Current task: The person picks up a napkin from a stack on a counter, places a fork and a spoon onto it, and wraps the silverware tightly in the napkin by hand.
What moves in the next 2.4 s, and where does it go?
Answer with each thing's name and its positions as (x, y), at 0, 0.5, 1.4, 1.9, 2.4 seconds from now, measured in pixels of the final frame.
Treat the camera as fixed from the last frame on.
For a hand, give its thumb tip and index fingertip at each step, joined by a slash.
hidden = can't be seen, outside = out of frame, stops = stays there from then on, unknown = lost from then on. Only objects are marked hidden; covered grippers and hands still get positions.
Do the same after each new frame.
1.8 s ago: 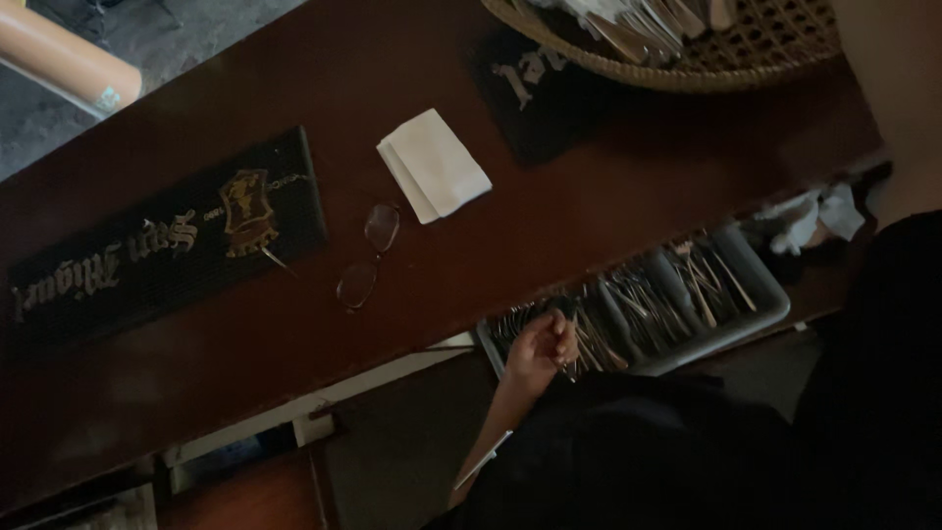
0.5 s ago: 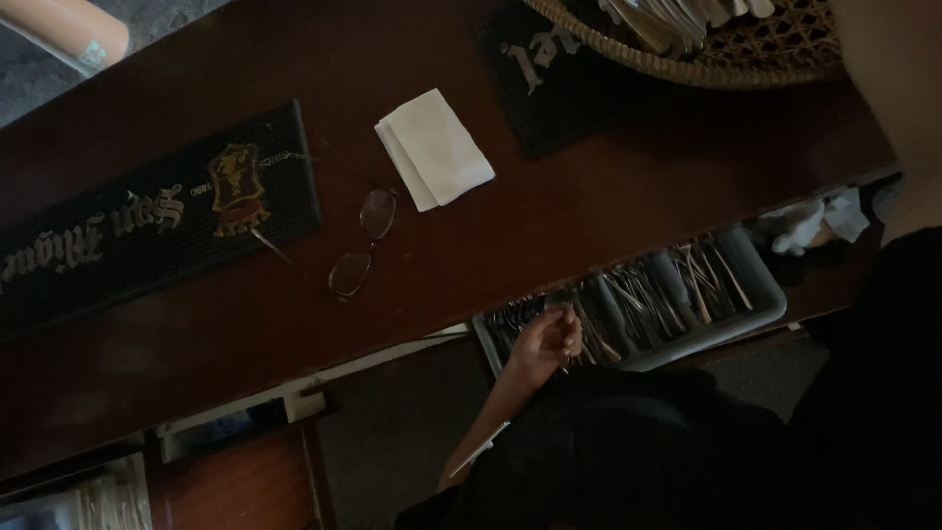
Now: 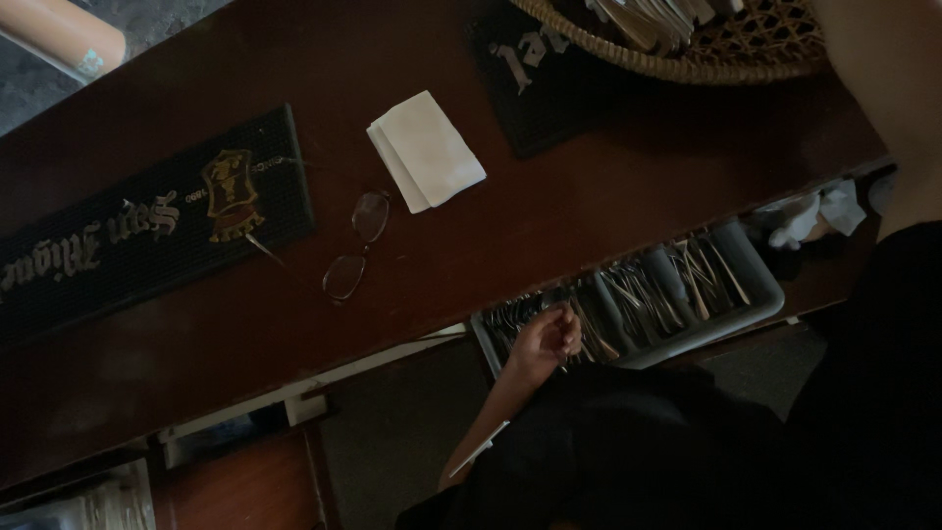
stack of white paper napkins: (427, 150) (427, 150) (427, 150) (427, 150) (474, 131)
left hand: (559, 309)/(565, 323) (562, 312)/(573, 322) (549, 364)/(537, 364) (562, 349)/(548, 327) (508, 136)/(486, 135)

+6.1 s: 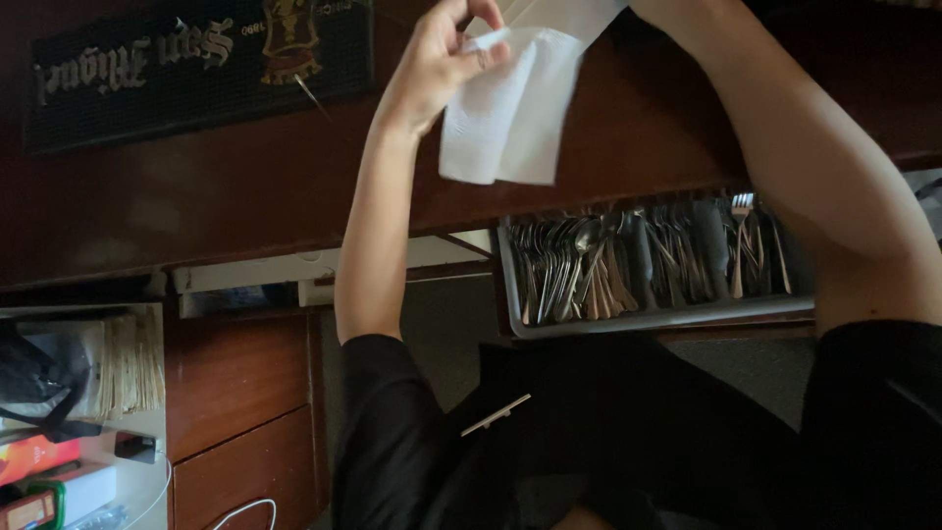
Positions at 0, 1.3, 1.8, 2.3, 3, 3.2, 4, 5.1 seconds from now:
bunch of unfolded white napkins: (509, 106) (522, 109) (523, 109) (525, 99) (491, 91) (497, 96) (487, 91) (471, 73)
left hand: (512, 53)/(500, 29) (485, 90)/(511, 71) (506, 79)/(514, 64) (495, 48)/(517, 50) (492, 38)/(489, 36) (506, 52)/(501, 47) (490, 20)/(490, 21) (417, 4)/(418, 36)

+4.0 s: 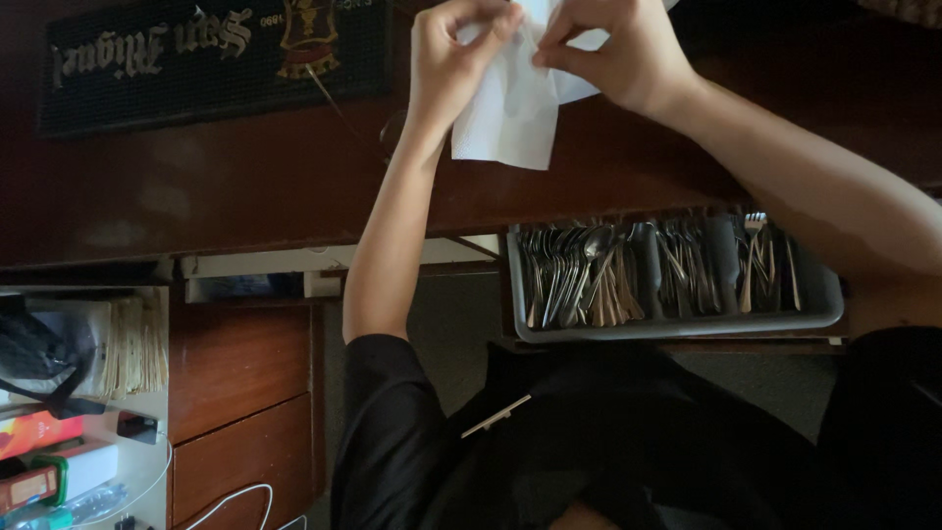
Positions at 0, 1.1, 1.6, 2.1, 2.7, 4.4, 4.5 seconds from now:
stack of white paper napkins: (580, 71) hidden (585, 97) stops
bunch of unfolded white napkins: (508, 91) (493, 72) (497, 75) (501, 67) (513, 92) (521, 79) (522, 78)
left hand: (516, 20)/(515, 22) (444, 1)/(441, 33) (474, 8)/(481, 27) (476, 9)/outside (528, 49)/(531, 30) (520, 42)/(512, 11) (513, 38)/(511, 14)

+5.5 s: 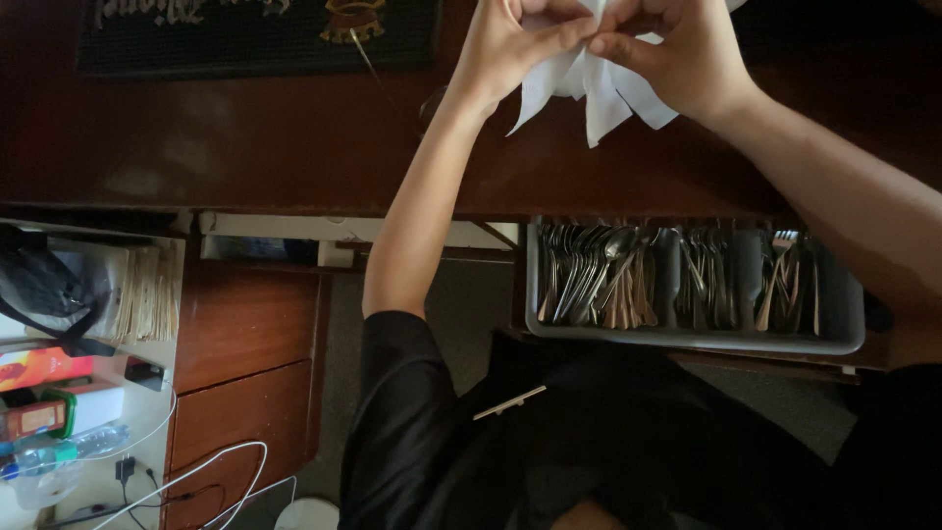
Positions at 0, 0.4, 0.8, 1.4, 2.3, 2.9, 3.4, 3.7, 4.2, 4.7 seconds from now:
bunch of unfolded white napkins: (577, 71) (575, 68) (593, 47) (671, 127) (696, 127) (693, 136) (695, 137) (697, 135) (696, 141) (685, 132)
left hand: (586, 28)/(582, 18) (580, 25)/(575, 4) outside (642, 70)/(654, 67) (634, 84)/(638, 69) (633, 64)/(641, 39) (639, 51)/outside (634, 40)/(619, 18) (631, 42)/(625, 25) (637, 73)/(610, 1)
right hand: (600, 47)/(605, 41) (622, 29)/(622, 24) (671, 16)/(670, 13) (745, 105)/(767, 62) (738, 208)/(728, 188) (789, 150)/(781, 131) (710, 58)/(715, 50) (702, 59)/(702, 56) (668, 66)/(669, 60) unknown

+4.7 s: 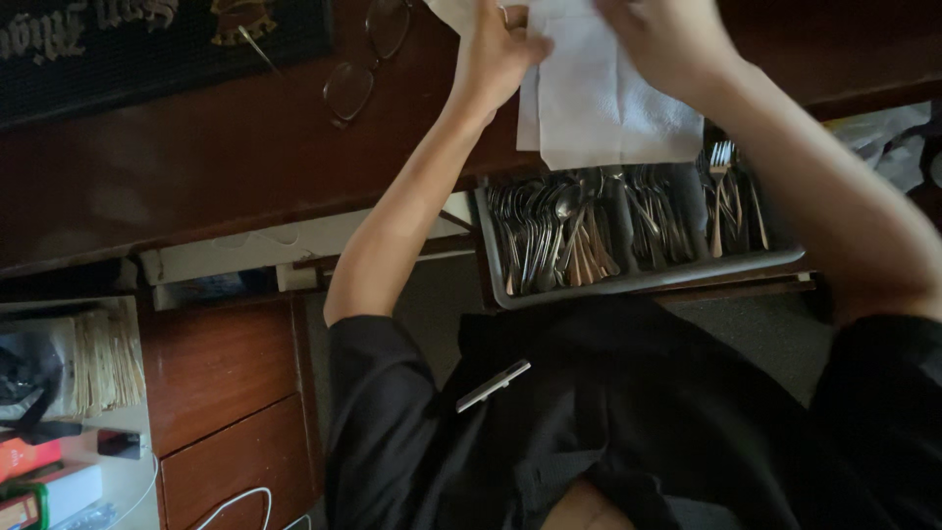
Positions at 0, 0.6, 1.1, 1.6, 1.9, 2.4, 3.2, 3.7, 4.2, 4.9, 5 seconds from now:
bunch of unfolded white napkins: (608, 88) (614, 87) (611, 97) (568, 138) (566, 141) (569, 137) (539, 178) (546, 146) (524, 102) (505, 110) (504, 111)
single white paper napkin: hidden hidden hidden (570, 23) (566, 17) (582, 3) (541, 106) (576, 112) (608, 169) (583, 147) (580, 144)
left hand: (547, 39)/outside (547, 40)/outside (557, 37)/outside (519, 78)/(496, 24) (519, 84)/(504, 26) (522, 81)/(507, 21) (510, 64)/(491, 21) (517, 58)/(493, 11) stops

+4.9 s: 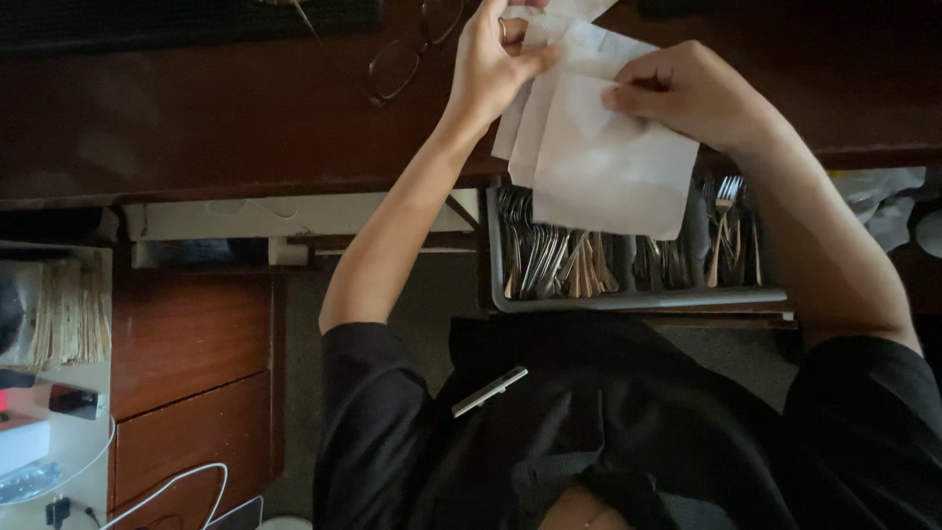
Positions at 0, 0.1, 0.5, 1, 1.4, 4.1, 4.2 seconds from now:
single white paper napkin: (615, 155) (613, 151) (606, 151) (604, 154) (613, 128) hidden hidden
left hand: (560, 50)/(541, 1) (560, 50)/(541, 3) (560, 48)/outside (568, 79)/(549, 9) (554, 54)/outside unknown
right hand: (609, 102)/(621, 114) (609, 98)/(618, 106) (608, 98)/(618, 105) (608, 98)/(617, 87) (676, 183)/(684, 187) (652, 227)/(660, 224) (637, 238)/(640, 236)

